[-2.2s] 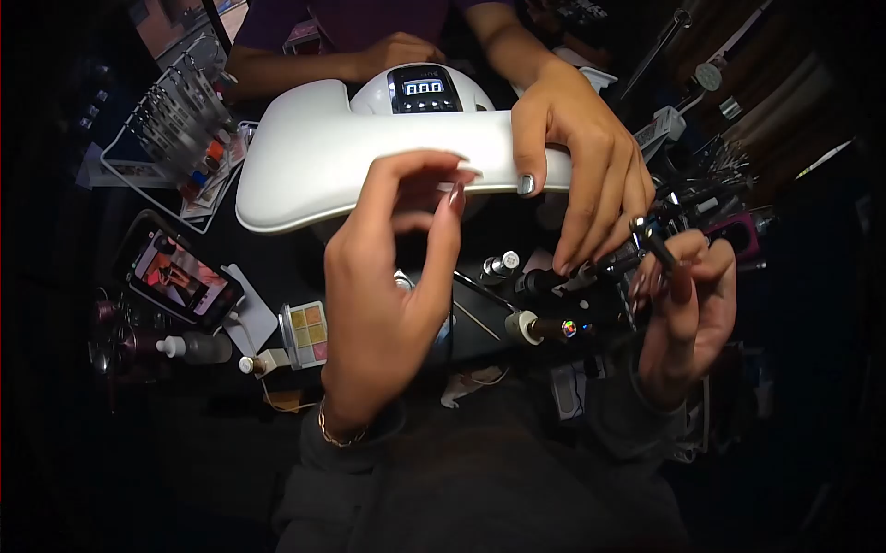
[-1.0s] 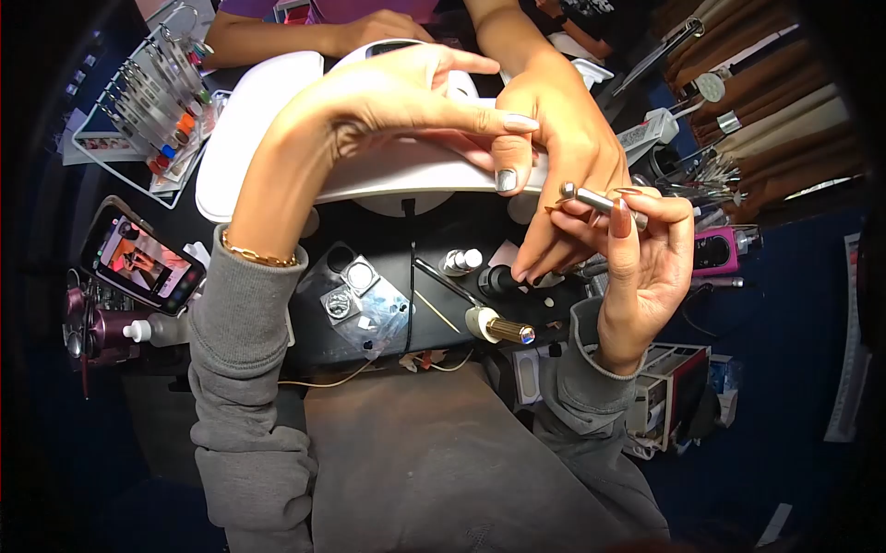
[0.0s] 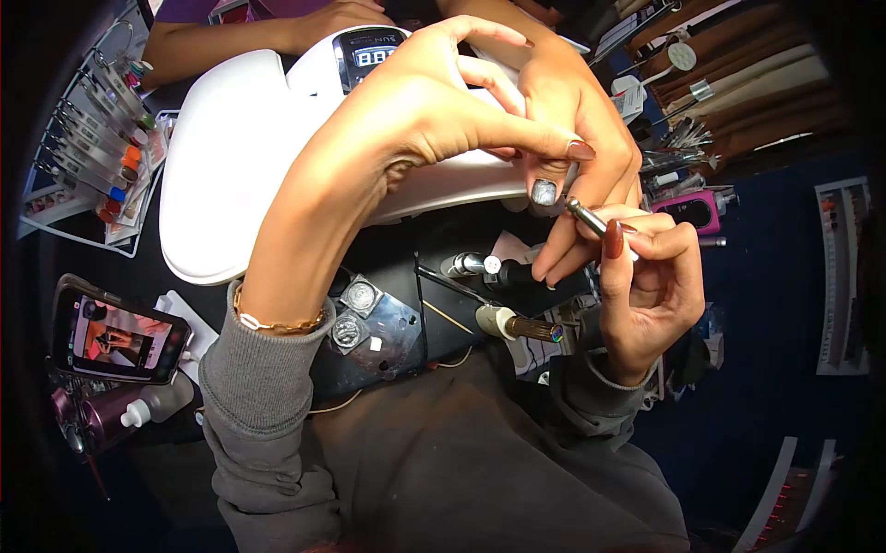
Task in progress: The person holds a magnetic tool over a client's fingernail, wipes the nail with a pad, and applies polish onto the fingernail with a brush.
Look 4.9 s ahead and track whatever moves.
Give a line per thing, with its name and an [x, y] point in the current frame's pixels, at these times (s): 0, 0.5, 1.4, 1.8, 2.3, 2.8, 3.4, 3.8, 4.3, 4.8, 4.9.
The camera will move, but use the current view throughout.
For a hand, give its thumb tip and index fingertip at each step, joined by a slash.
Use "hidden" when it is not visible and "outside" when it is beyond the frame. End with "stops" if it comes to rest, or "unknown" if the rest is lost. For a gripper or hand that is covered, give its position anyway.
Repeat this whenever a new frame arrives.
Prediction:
silver magnetic wand: [597, 225] [597, 229] [541, 231] [573, 246] [577, 237] [592, 217] [586, 207] [585, 213] [584, 227] [557, 234] [550, 233]
left hand: [574, 150]/[507, 56] [584, 157]/[538, 66] [571, 144]/[536, 67] [572, 135]/[538, 66] [563, 122]/[535, 64] [555, 110]/[530, 56] [542, 96]/[528, 54] [534, 97]/[527, 59] [527, 86]/[532, 64] [500, 59]/[537, 64] [492, 50]/[539, 61]
right hand: [616, 233]/[629, 241] [595, 238]/[624, 246] [545, 241]/[572, 251] [572, 250]/[597, 262] [582, 240]/[606, 253] [613, 216]/[623, 234] [621, 191]/[620, 216] [621, 197]/[619, 222] [609, 216]/[615, 244] [565, 233]/[582, 240] [551, 239]/[575, 243]

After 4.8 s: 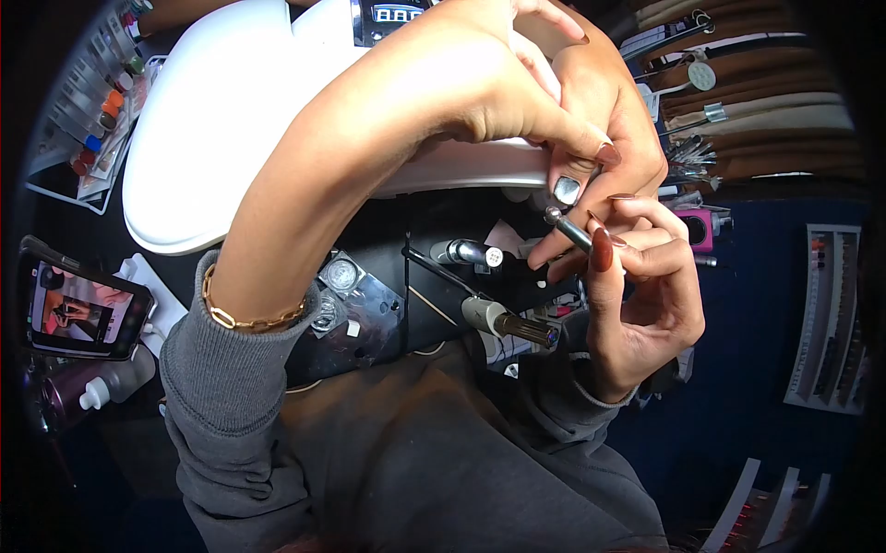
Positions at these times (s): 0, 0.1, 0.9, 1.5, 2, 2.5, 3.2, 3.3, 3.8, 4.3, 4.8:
silver magnetic wand: [577, 236] [571, 235] [553, 212] [591, 200] [556, 215] [588, 239] [594, 234] [590, 238] [561, 224] [610, 194] [576, 240]
left hand: [574, 30]/[589, 50] [567, 18]/[592, 47] outside/[596, 27] outside/[605, 18] [567, 66]/[584, 56] [503, 10]/[571, 45] [496, 9]/[571, 41] [499, 8]/[571, 40] [508, 10]/[579, 41] outside/[558, 9] outside/[554, 10]
right hand: [585, 237]/[605, 248] [570, 240]/[598, 250] [542, 237]/[574, 251] [563, 222]/[597, 242] [554, 237]/[581, 253] [565, 249]/[602, 267] [606, 237]/[618, 267] [599, 238]/[612, 266] [563, 244]/[585, 257] [614, 222]/[626, 243] [562, 251]/[597, 267]

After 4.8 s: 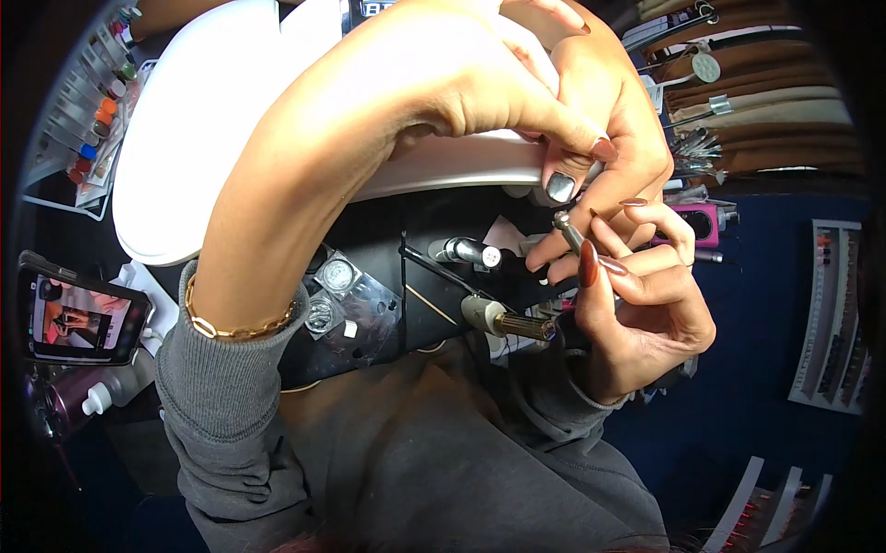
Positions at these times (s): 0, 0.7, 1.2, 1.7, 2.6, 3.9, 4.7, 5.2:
silver magnetic wand: [574, 241] [559, 221] [571, 238] [600, 217] [578, 239] [696, 336] [677, 353] [674, 349]
left hand: outside [591, 74]/[560, 55] [570, 116]/[566, 72] [568, 120]/[573, 73] [566, 131]/[571, 59] [588, 137]/[593, 29] [584, 77]/[541, 38] [606, 102]/[584, 84]
right hand: [559, 252]/[596, 270] [560, 239]/[578, 255] [555, 252]/[585, 272] [611, 231]/[621, 261] [575, 245]/[608, 267] [719, 342]/[724, 344] [677, 357]/[680, 335] [680, 355]/[681, 337]

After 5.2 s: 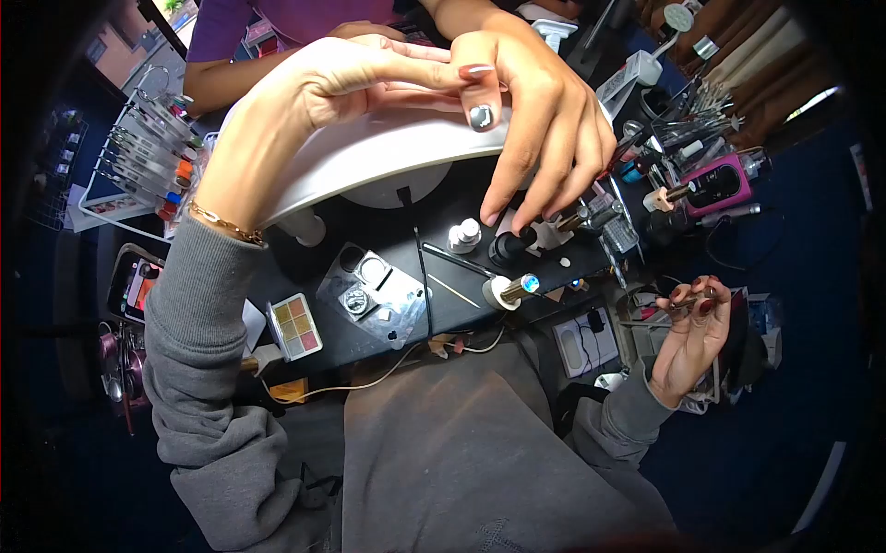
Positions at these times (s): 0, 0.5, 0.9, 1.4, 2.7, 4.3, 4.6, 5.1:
silver magnetic wand: [696, 297] [676, 294] [581, 225] [716, 242] hidden hidden hidden hidden
crumpled white tissue: hidden hidden hidden hidden hidden [424, 401] [422, 418] [194, 471]
right hand: [703, 301]/[703, 284] [676, 301]/[698, 289] [581, 235]/[648, 213] [721, 256]/[725, 242] unknown

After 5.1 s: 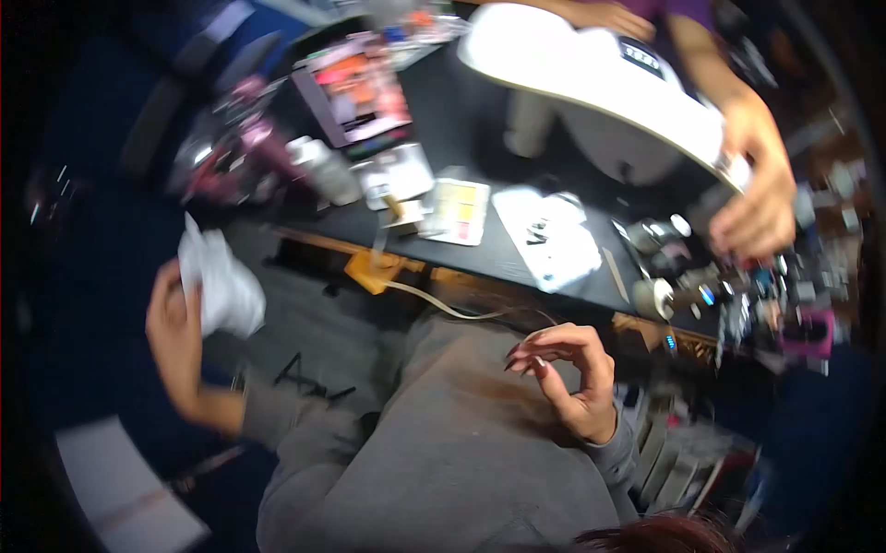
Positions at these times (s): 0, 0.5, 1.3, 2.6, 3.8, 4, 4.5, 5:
crumpled white tissue: [220, 283] [527, 356] [516, 350] stops
pink wipe pad: hidden hidden hidden hidden [311, 323] [137, 215] [168, 244] [201, 271]
left hand: [193, 291]/[192, 275] [526, 383]/[535, 361] [525, 379]/[532, 356] [526, 380]/[534, 355] [296, 310]/[277, 288] [137, 220]/[129, 208] [202, 192]/[203, 160] [225, 174]/[221, 159]
right hand: [545, 363]/[544, 339] [709, 339]/[717, 324] [702, 327]/[709, 326] [758, 290]/[761, 287] [602, 395]/[601, 365] [585, 361]/[578, 339] [590, 328]/[582, 307] [580, 319]/[574, 295]

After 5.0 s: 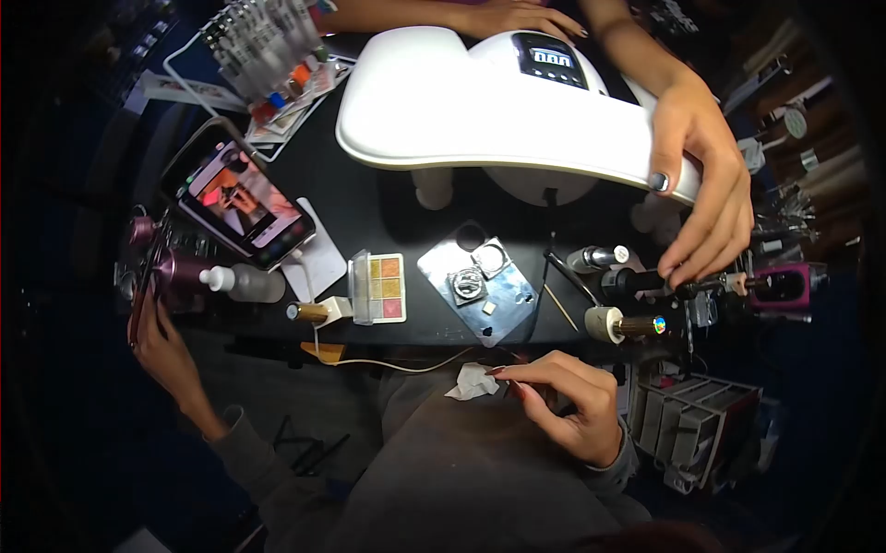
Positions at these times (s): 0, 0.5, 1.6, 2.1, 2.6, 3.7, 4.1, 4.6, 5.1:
pink wipe pad: [168, 405] [203, 416] [681, 155] [697, 185] [698, 179] [694, 192] [687, 200] [630, 183] [687, 192]
left hand: [157, 300]/[149, 285] [190, 420]/[196, 414] [630, 168]/[664, 132] [662, 187]/[688, 154] [670, 203]/[692, 167] [651, 191]/[677, 150] [649, 195]/[684, 168] [616, 189]/[624, 125] [659, 203]/[668, 148]
right hand: [521, 386]/[508, 368] [597, 397]/[589, 375] [700, 155]/[680, 133] [706, 140]/[681, 116] [696, 140]/[670, 110] [695, 174]/[677, 134] [694, 167]/[678, 133] [701, 176]/[684, 139] [696, 167]/[679, 138]

